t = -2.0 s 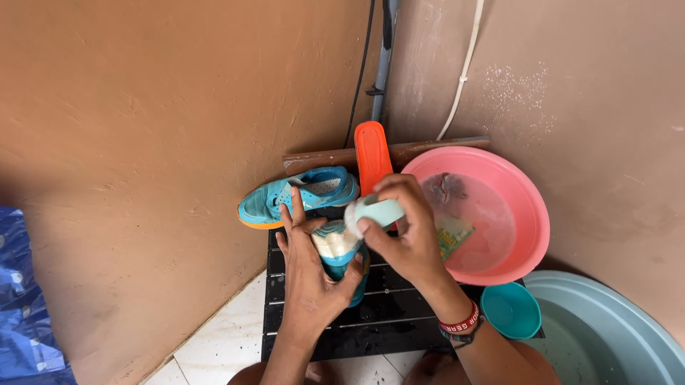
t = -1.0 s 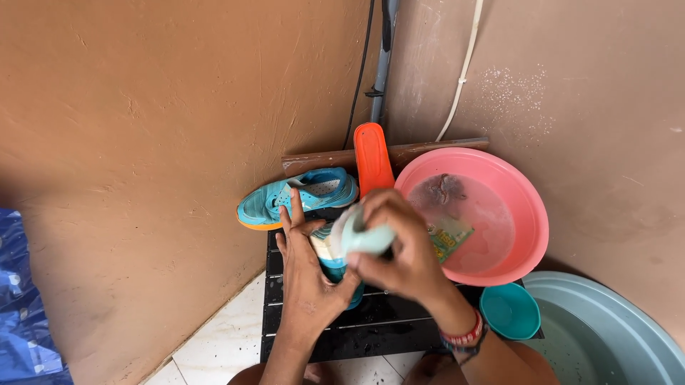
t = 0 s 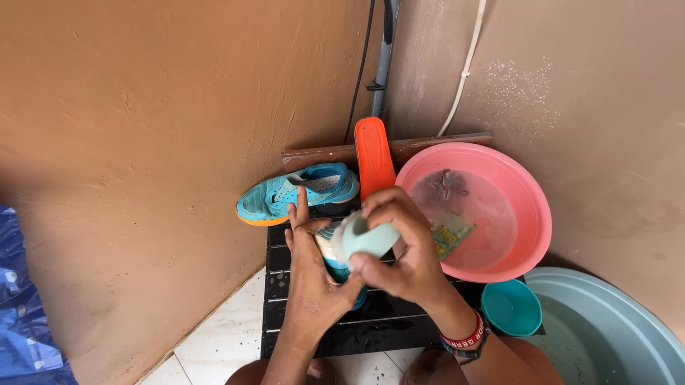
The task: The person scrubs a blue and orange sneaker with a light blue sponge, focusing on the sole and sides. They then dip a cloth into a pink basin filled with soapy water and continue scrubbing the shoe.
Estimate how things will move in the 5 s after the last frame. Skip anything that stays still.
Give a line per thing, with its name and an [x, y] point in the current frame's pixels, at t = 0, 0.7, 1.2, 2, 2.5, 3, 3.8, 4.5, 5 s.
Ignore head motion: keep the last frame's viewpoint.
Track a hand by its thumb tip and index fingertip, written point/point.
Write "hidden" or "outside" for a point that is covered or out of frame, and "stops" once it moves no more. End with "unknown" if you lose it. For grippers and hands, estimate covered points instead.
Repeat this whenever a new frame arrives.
blue and orange sneaker: [338, 262] [342, 261] [338, 260] [337, 260] [340, 268] [351, 272] [336, 261] [330, 265] [339, 270]
light blue scrub brush: [364, 238] [374, 224] [372, 226] [377, 214] [374, 237] [378, 223] [372, 220] [365, 231] [367, 233]
left hand: [370, 260]/[335, 231] [362, 259]/[331, 229] [361, 265]/[328, 222] [352, 264]/[321, 223] [360, 274]/[338, 234] [365, 276]/[344, 236] [350, 264]/[320, 229] [349, 271]/[326, 229] [357, 278]/[336, 236]
right hand: [356, 261]/[365, 232] [370, 234]/[379, 221] [368, 238]/[374, 219] [364, 216]/[378, 206] [359, 250]/[371, 229] [368, 225]/[372, 208] [354, 224]/[372, 216] [346, 241]/[366, 224] [349, 244]/[370, 225]

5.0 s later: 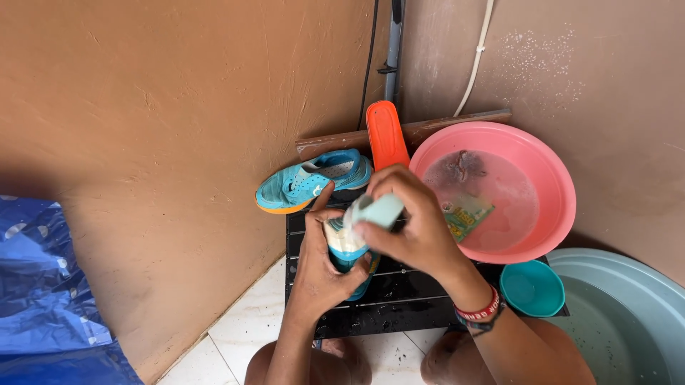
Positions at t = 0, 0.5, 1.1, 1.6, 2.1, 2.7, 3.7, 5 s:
blue and orange sneaker: [348, 251] [348, 256] [353, 255] [348, 247] [334, 228] [318, 213] [331, 222] [318, 222]
light blue scrub brush: [372, 214] [367, 222] [375, 206] [373, 209] [373, 209] [357, 210] [372, 196] [356, 204]
left hand: [366, 258]/[344, 218] [370, 258]/[348, 222] [379, 264]/[347, 220] [369, 260]/[325, 220] [334, 243]/[313, 188] [324, 220]/[292, 178] [339, 221]/[302, 199] [329, 223]/[294, 201]
right hand: [355, 226]/[375, 206] [343, 232]/[366, 211] [364, 205]/[376, 202] [367, 208]/[372, 205] [361, 202]/[377, 213] [338, 216]/[359, 221] [358, 195]/[370, 199] [344, 210]/[353, 208]

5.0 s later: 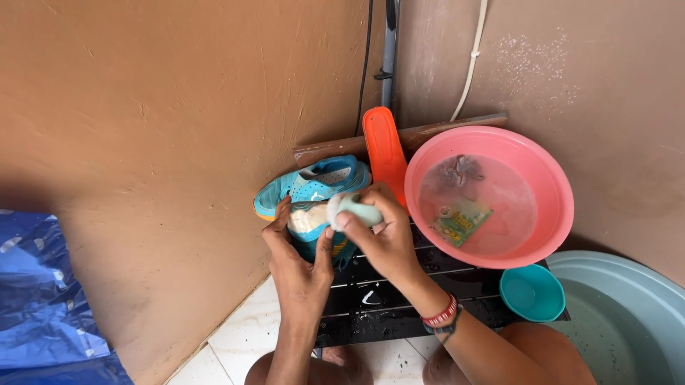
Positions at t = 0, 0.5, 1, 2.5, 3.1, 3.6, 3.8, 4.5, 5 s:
blue and orange sneaker: [316, 230] [326, 228] [314, 228] [322, 225] [318, 232] [326, 240] [311, 231] [317, 233] [314, 237]
light blue scrub brush: [353, 212] [369, 207] [354, 215] [390, 212] [385, 203] [354, 224] [339, 232] [347, 233] [345, 238]
left hand: [326, 231]/[292, 210] [331, 228]/[295, 208] [326, 228]/[289, 207] [327, 226]/[285, 195] [295, 247]/[287, 200] [286, 229]/[311, 205] [289, 231]/[312, 207] [284, 232]/[308, 211] [290, 235]/[316, 214]
right hand: [341, 218]/[350, 216] [361, 197]/[367, 209] [343, 215]/[351, 217] [401, 178]/[375, 202] [376, 196]/[380, 193] [344, 209]/[356, 195] [317, 241]/[330, 206] [328, 241]/[339, 210] [321, 256]/[337, 215]

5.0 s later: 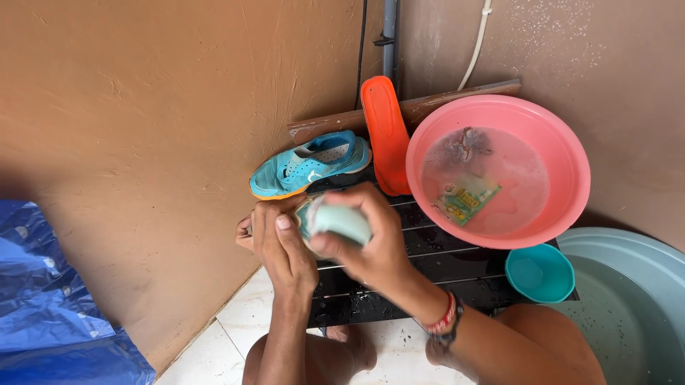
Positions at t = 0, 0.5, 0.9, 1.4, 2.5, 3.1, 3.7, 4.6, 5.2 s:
blue and orange sneaker: [304, 224] [322, 233] [323, 232] [318, 246] [345, 246] [340, 214] [343, 221] [347, 232] [337, 204]
light blue scrub brush: [337, 224] [356, 195] [364, 199] [351, 206] [378, 195] [418, 171] [390, 188] [373, 201] [353, 224]
left hand: [277, 222]/[306, 199] [277, 219]/[315, 200] [280, 220]/[324, 205] [294, 235]/[322, 216] [370, 267]/[342, 219] [374, 230]/[322, 179] [365, 235]/[314, 177] [366, 239]/[332, 198] [373, 238]/[327, 195]
right hand: [311, 244]/[328, 199] [330, 203]/[347, 167] [341, 206]/[353, 172] [335, 228]/[335, 182] [356, 206]/[360, 176] [422, 147]/[417, 148] [380, 210]/[386, 172] [356, 216]/[373, 195] [326, 240]/[343, 233]

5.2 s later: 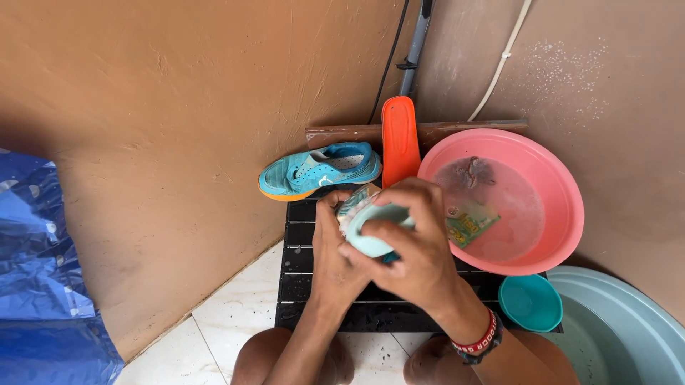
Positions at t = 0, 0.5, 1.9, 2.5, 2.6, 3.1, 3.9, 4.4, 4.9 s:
blue and orange sneaker: [355, 209] hidden [377, 223] [359, 200] [353, 191] [357, 196] [330, 201] [328, 204] [325, 204]
light blue scrub brush: [375, 228] [383, 211] [432, 179] [402, 197] [376, 224] [381, 222] [400, 221] [406, 222] [391, 255]
left hand: [387, 245]/[347, 199] [397, 242]/[356, 199] [403, 239]/[351, 194] [371, 233]/[349, 169] [360, 227]/[333, 160] [357, 237]/[346, 172] [361, 212]/[299, 185] [354, 212]/[310, 180] [353, 205]/[304, 176]
right hand: [346, 241]/[365, 236] [354, 221]/[373, 216] [405, 185]/[439, 183] [374, 210]/[402, 205] [359, 239]/[376, 235] [354, 235]/[383, 232] [433, 174]/[382, 204] [412, 177]/[386, 208] [377, 267]/[394, 241]

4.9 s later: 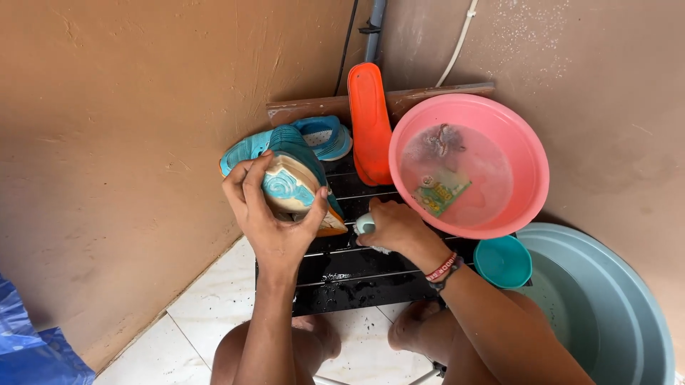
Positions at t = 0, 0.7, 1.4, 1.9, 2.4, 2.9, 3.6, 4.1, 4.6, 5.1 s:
blue and orange sneaker: [296, 184] [300, 192] [303, 195] [301, 196] [309, 191] stops
dark gray cloth: [441, 141] [441, 141] [441, 141] [427, 160] [432, 171] [426, 180] [435, 177] [437, 181] [444, 197] [442, 199]
right hand: [357, 243]/[371, 214] [365, 235]/[370, 207] [404, 177]/[404, 161] [429, 180]/[432, 171] [444, 174]/[432, 168] [430, 191]/[413, 175] [451, 171]/[433, 167] [446, 165]/[433, 155] [423, 174]/[415, 162] [427, 195]/[419, 191]

